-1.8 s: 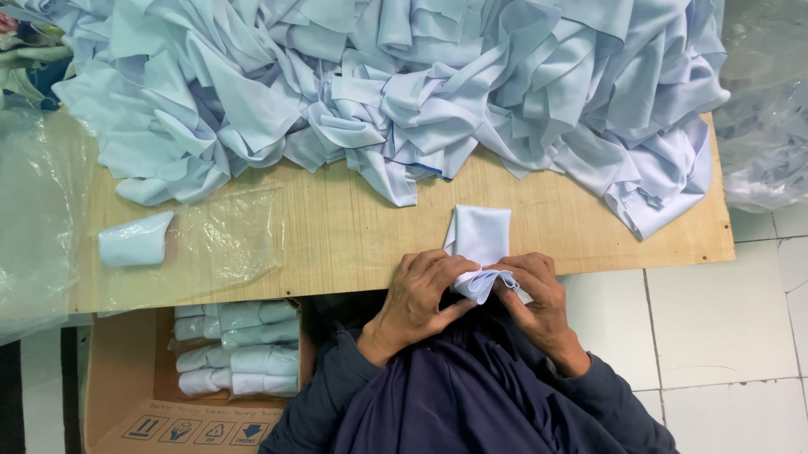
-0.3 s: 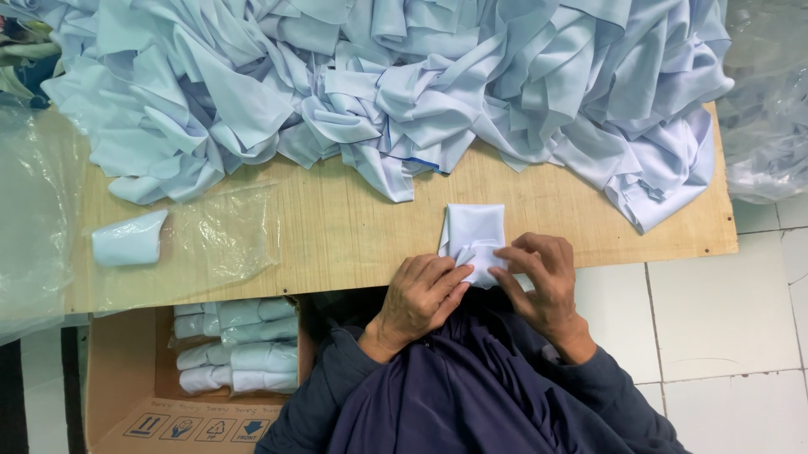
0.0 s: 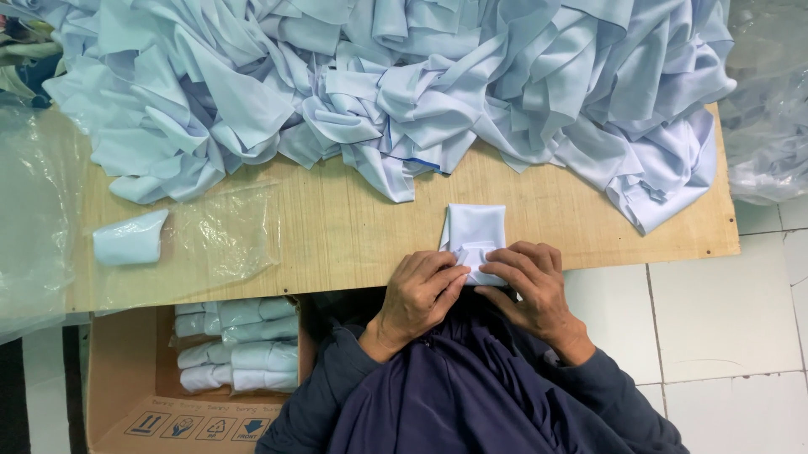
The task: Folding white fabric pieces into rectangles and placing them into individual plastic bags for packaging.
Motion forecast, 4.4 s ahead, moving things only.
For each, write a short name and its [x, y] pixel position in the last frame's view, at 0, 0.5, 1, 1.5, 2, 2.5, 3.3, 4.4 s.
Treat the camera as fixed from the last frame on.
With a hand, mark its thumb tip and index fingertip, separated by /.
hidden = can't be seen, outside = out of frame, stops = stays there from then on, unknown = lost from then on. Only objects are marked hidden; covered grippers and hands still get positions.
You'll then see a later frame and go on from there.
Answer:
white fabric piece: [476, 245] [474, 243] [476, 237] [472, 242] [471, 239] [467, 241] [332, 244] [245, 254]
clear plastic bag: [192, 245] [192, 245] [192, 245] [192, 245] [192, 245] [192, 245] [192, 245] [232, 243]
left hand: [465, 278]/[465, 269] [472, 283]/[466, 261] [467, 259]/[460, 245] [472, 273]/[465, 241] [463, 234]/[453, 232] [460, 233]/[448, 225] [262, 254]/[239, 250] [263, 256]/[256, 249]
right hand: [476, 285]/[481, 266] [484, 269]/[482, 262] [489, 261]/[491, 235] [484, 260]/[482, 241] [482, 231]/[484, 217] [476, 232]/[477, 214] [343, 237]/[353, 228] [285, 239]/[284, 243]

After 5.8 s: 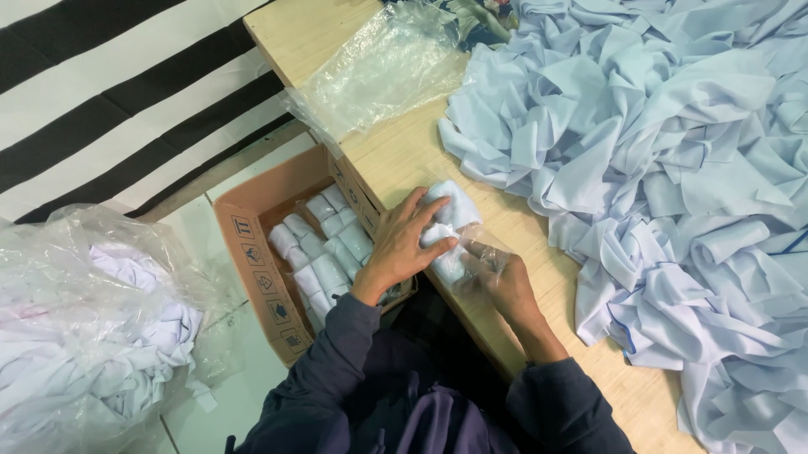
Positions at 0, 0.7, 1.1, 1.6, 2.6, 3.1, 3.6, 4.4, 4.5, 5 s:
white fabric piece: [442, 246] [436, 244] [432, 243] [435, 246] [443, 223] [429, 196] [429, 186] [437, 198] [433, 193] [426, 181]
clear plastic bag: [465, 246] [457, 242] [456, 241] [456, 243] [458, 226] [452, 217] [455, 215] [491, 242] [489, 239] [462, 207]
rolled white fabric piece: [454, 203] [447, 200] [446, 201] [452, 202] [466, 172] stops
left hand: [459, 242]/[447, 199] [455, 242]/[445, 203] [453, 247]/[426, 213] [456, 248]/[439, 219] [444, 248]/[450, 213] [447, 248]/[452, 212] [441, 238]/[448, 205] [516, 268]/[521, 211] [512, 264]/[514, 209] [583, 250]/[596, 225]
right hand: [458, 262]/[461, 251] [454, 266]/[450, 254] [440, 272]/[442, 260] [440, 274]/[447, 263] [443, 253]/[452, 248] [455, 263]/[462, 253] [447, 260]/[462, 245] [582, 281]/[567, 257] [595, 293]/[582, 263] [799, 337]/outside

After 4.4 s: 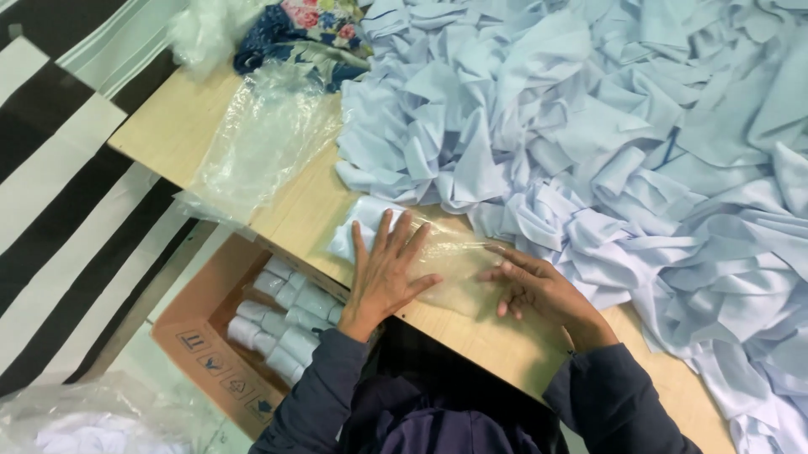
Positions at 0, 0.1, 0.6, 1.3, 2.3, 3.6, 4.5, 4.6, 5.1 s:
white fabric piece: [352, 241] [348, 236] [340, 226] stops
clear plastic bag: [423, 256] [420, 253] [378, 237] [383, 230] stops
white fabric piece: hidden hidden [608, 230] [619, 196] [578, 212] [599, 218] [617, 271] [606, 295] [556, 356]
left hand: [445, 277]/[428, 223] [441, 274]/[423, 223] [492, 236]/[494, 210] [627, 173]/[608, 174] [601, 189]/[615, 183] [565, 142]/[557, 157] [565, 226]/[575, 190] [551, 248]/[561, 208] [488, 329]/[493, 289]
right hand: [504, 264]/[487, 245] [520, 269]/[503, 245] [697, 231]/[701, 209] [665, 216]/[727, 189] [759, 222]/[789, 208] [712, 224]/[721, 216] [748, 293]/[764, 272] [726, 317]/[754, 289] [675, 387]/[706, 358]

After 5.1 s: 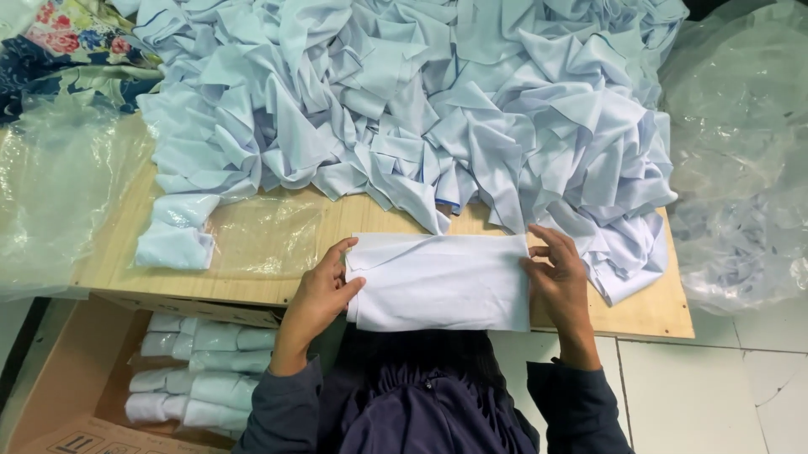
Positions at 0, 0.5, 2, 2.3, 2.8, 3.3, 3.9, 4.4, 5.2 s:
white fabric piece: [438, 281] [437, 278] [448, 273] [451, 268] [449, 265] [447, 269] [450, 274] [453, 280] [453, 283]
left hand: [359, 281]/[353, 244] [406, 296]/[408, 282] [381, 298]/[378, 295] [379, 281]/[386, 271] [456, 300]/[460, 288] [456, 298]/[459, 289] [438, 274]/[451, 236] [441, 283]/[442, 276] [484, 284]/[470, 281]
right hand: [525, 260]/[535, 226] [498, 279]/[490, 266] [537, 298]/[540, 285] [535, 288]/[536, 275] [522, 260]/[518, 244] [509, 252]/[504, 244] [518, 269]/[508, 267] [529, 279]/[509, 277] [538, 276]/[556, 268]

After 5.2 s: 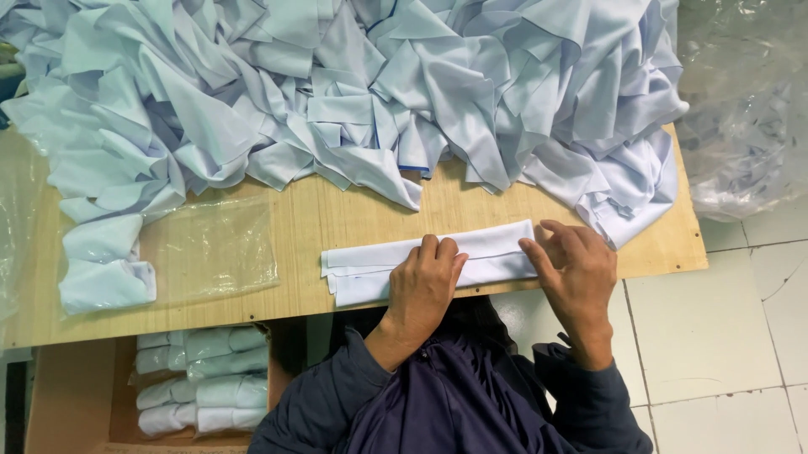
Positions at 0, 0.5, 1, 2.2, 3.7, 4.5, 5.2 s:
white fabric piece: [429, 264] [429, 264] [422, 264] [408, 265] [394, 268] [386, 270] [386, 260]
left hand: [464, 259]/[448, 258] [469, 254]/[487, 242] [468, 253]/[496, 244] [451, 243]/[457, 240] [442, 237]/[444, 217] [415, 221]/[426, 211] [400, 271]/[398, 245]
right hand: [524, 239]/[544, 225] [512, 234]/[536, 242] [499, 236]/[517, 238] [496, 257]/[487, 246] [448, 285]/[461, 260] [437, 279]/[426, 229] [437, 316]/[409, 271]

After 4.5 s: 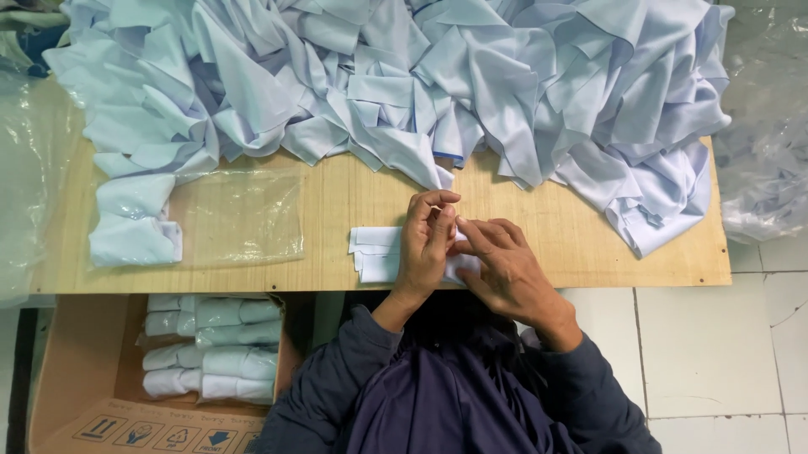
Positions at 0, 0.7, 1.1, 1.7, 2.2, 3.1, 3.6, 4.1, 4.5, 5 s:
white fabric piece: [412, 255] [412, 245] [413, 246] [406, 245] [405, 238] [404, 248] [401, 245] [404, 245] [403, 239] [402, 234]
left hand: [446, 208]/[458, 200] [426, 257]/[426, 231] [427, 258]/[425, 242] [407, 257]/[421, 238] [407, 246]/[419, 223] [399, 272]/[417, 211] [383, 256]/[378, 234] [401, 270]/[395, 251] [408, 279]/[389, 225] [397, 245]/[391, 214]
right hand: [460, 269]/[457, 217] [457, 305]/[437, 257] [465, 290]/[441, 252] [447, 280]/[430, 271] [429, 257]/[416, 241] [416, 282]/[410, 257] [429, 283]/[412, 253] [428, 282]/[414, 256] [419, 256]/[416, 242] [410, 232]/[406, 215]

